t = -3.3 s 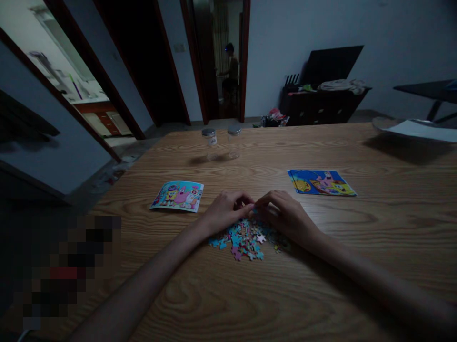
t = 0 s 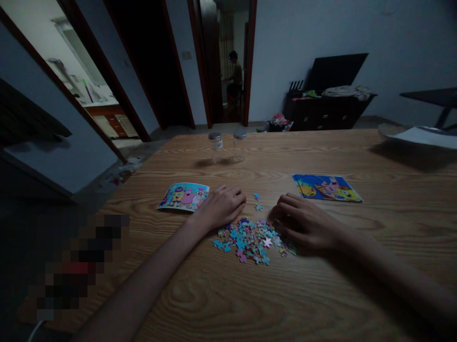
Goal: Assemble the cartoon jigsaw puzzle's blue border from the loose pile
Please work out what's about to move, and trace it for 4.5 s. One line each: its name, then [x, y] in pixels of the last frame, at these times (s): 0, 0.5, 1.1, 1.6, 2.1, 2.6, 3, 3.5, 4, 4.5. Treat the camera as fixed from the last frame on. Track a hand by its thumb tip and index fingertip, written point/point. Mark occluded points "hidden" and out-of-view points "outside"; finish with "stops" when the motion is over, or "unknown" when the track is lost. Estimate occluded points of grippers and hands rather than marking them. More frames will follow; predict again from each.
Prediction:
pink jigsaw piece: hidden hidden hidden hidden [264, 217] [268, 216] [265, 208] [267, 209] [266, 209] [246, 201]
left hand: [244, 203]/[242, 205] [253, 229]/[245, 217] [259, 231]/[258, 220] [255, 230]/[252, 221] [259, 221]/[260, 214] [269, 216]/[270, 214] [264, 206]/[264, 204] [266, 209]/[268, 208] [264, 209]/[267, 207] [246, 199]/[246, 199]
right hand: [279, 227]/[274, 222] [272, 225]/[270, 222] [269, 225]/[268, 223] [270, 222]/[269, 222] [272, 218]/[269, 214] [274, 216]/[272, 213] [278, 213]/[271, 212] [276, 213]/[272, 212] [279, 212]/[273, 213] [275, 209]/[272, 209]

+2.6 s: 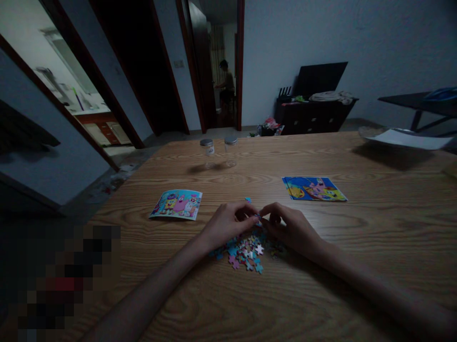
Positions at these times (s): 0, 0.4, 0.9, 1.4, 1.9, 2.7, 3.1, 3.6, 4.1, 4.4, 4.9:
pink jigsaw piece: [258, 219] [254, 211] [256, 213] [256, 213] [237, 206] [239, 209] [241, 212] stops
left hand: [259, 219]/[261, 217] [254, 210]/[255, 208] [256, 212]/[258, 212] [255, 212]/[257, 211] [238, 203]/[238, 203] [237, 206]/[235, 208] [238, 208]/[236, 208] [240, 208]/[240, 209] [239, 207]/[239, 208] [239, 207]/[239, 209] [230, 198]/[234, 200]
right hand: [264, 218]/[263, 216] [268, 215]/[261, 215] [265, 216]/[262, 215] [268, 215]/[263, 216] [265, 212]/[262, 212] [263, 216]/[259, 218] [271, 235]/[257, 227] [263, 229]/[257, 222] [263, 230]/[257, 220] [261, 226]/[259, 220] [260, 226]/[258, 221]

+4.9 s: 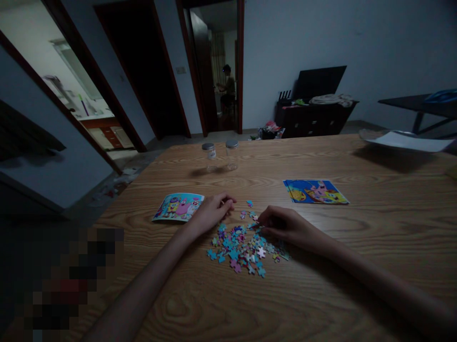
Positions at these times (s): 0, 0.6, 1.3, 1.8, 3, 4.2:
left hand: [232, 201]/[236, 203] [250, 218]/[251, 206] [249, 219]/[255, 211] [250, 220]/[249, 220] [205, 224]/[219, 220] [220, 227]/[223, 222]
right hand: [262, 229]/[259, 224] [262, 221]/[260, 221] [267, 213]/[262, 213] [276, 220]/[267, 222] [278, 231]/[271, 225] [258, 233]/[250, 229]

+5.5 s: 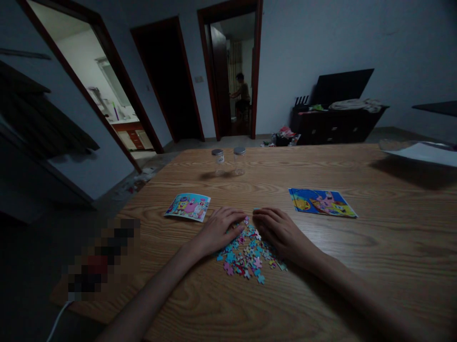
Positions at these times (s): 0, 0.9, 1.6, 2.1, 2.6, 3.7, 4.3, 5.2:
left hand: [244, 227]/[248, 218] [248, 219]/[249, 216] [225, 246]/[230, 243] [232, 265]/[231, 256] [232, 246]/[234, 246] [246, 208]/[250, 206] [247, 212]/[250, 209] [244, 219]/[252, 214]
right hand: [262, 227]/[251, 219] [267, 224]/[255, 220] [261, 249]/[256, 250] [258, 238]/[254, 239] [259, 227]/[251, 220] [268, 225]/[256, 213] [263, 226]/[251, 213] [262, 224]/[250, 213]

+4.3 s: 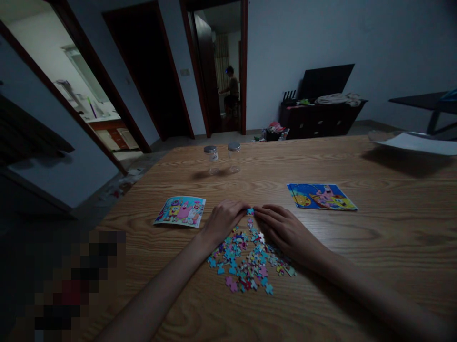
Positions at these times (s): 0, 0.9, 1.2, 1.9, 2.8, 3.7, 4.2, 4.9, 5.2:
turquoise jigsaw piece: [249, 211] [249, 210] [249, 211] hidden [245, 210] [243, 206] [242, 208] stops
left hand: [246, 213]/[249, 209] [244, 220]/[251, 215] [246, 219]/[250, 215] [250, 214]/[252, 210] [243, 207]/[245, 206] [239, 220]/[246, 211] [235, 218]/[244, 213] [234, 216]/[239, 214] [236, 217]/[240, 214]
right hand: [264, 227]/[251, 214] [264, 226]/[250, 214] [263, 226]/[251, 213] [262, 227]/[250, 215] [262, 226]/[252, 215] [263, 225]/[252, 214] [269, 223]/[257, 218] [272, 220]/[263, 216] [267, 224]/[255, 216]

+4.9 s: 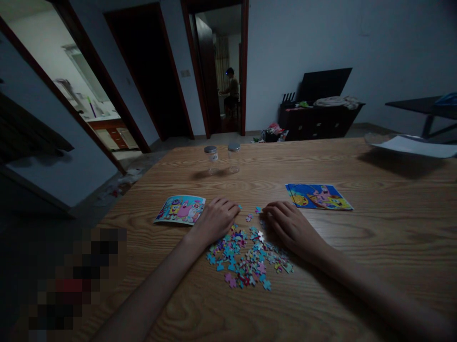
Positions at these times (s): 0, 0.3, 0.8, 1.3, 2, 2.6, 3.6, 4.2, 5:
left hand: [234, 215]/[238, 213] [235, 216]/[239, 213] [242, 218]/[245, 216] [244, 220]/[249, 219] [241, 210]/[247, 211] [236, 214]/[240, 211] [237, 214]/[239, 214] [231, 208]/[232, 209] [233, 210]/[234, 210]
right hand: [270, 219]/[261, 215] [265, 223]/[254, 215] [273, 221]/[270, 225] [276, 232]/[265, 228] [278, 244]/[272, 237] [272, 242]/[270, 244] [300, 270]/[288, 267] unknown

